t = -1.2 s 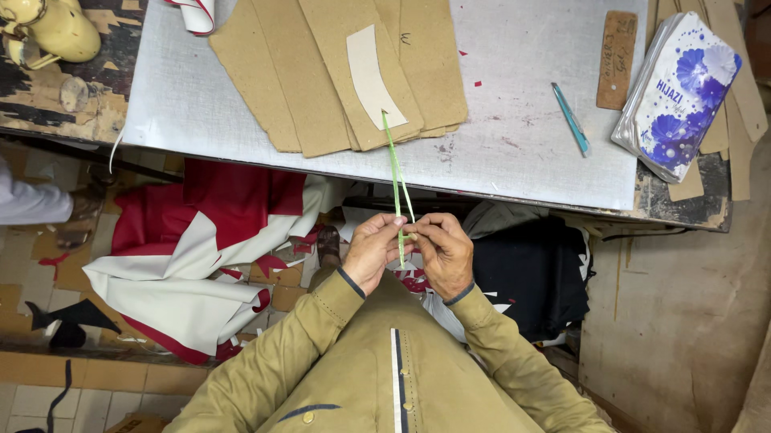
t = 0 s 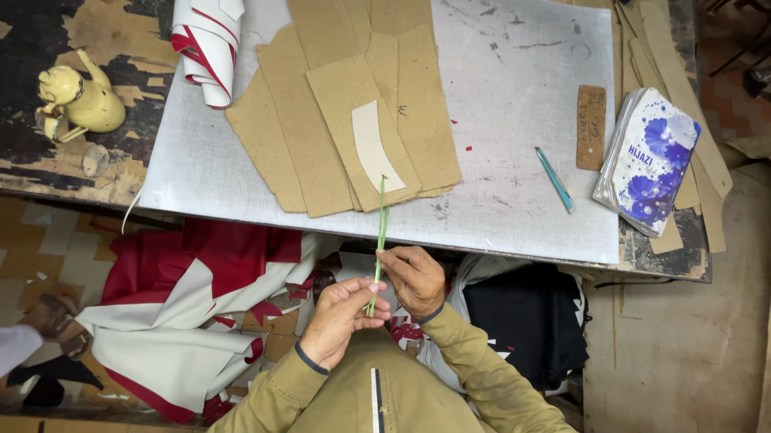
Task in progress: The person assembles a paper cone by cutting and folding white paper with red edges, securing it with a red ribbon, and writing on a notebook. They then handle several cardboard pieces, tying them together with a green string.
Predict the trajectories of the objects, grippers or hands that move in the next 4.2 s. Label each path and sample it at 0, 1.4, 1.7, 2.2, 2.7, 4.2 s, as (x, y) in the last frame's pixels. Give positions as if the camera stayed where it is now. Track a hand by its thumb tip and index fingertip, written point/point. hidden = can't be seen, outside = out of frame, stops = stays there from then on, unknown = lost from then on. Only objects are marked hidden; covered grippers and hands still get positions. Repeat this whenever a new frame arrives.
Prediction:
stack of brown cardboard pattern pieces: (343, 111) outside outside stops
green string: (381, 247) (403, 174) (387, 192) (392, 158) stops
left hand: (372, 287)/(384, 289) (368, 143)/(373, 145) (385, 202)/(393, 197) (378, 168)/(381, 158) (375, 164)/(378, 152) (390, 165)/(397, 151)
right hand: (384, 265)/(381, 252) (412, 209)/(403, 204) (387, 225)/(386, 220) (394, 172)/(390, 172) (390, 161)/(387, 162) (405, 167)/(396, 165)

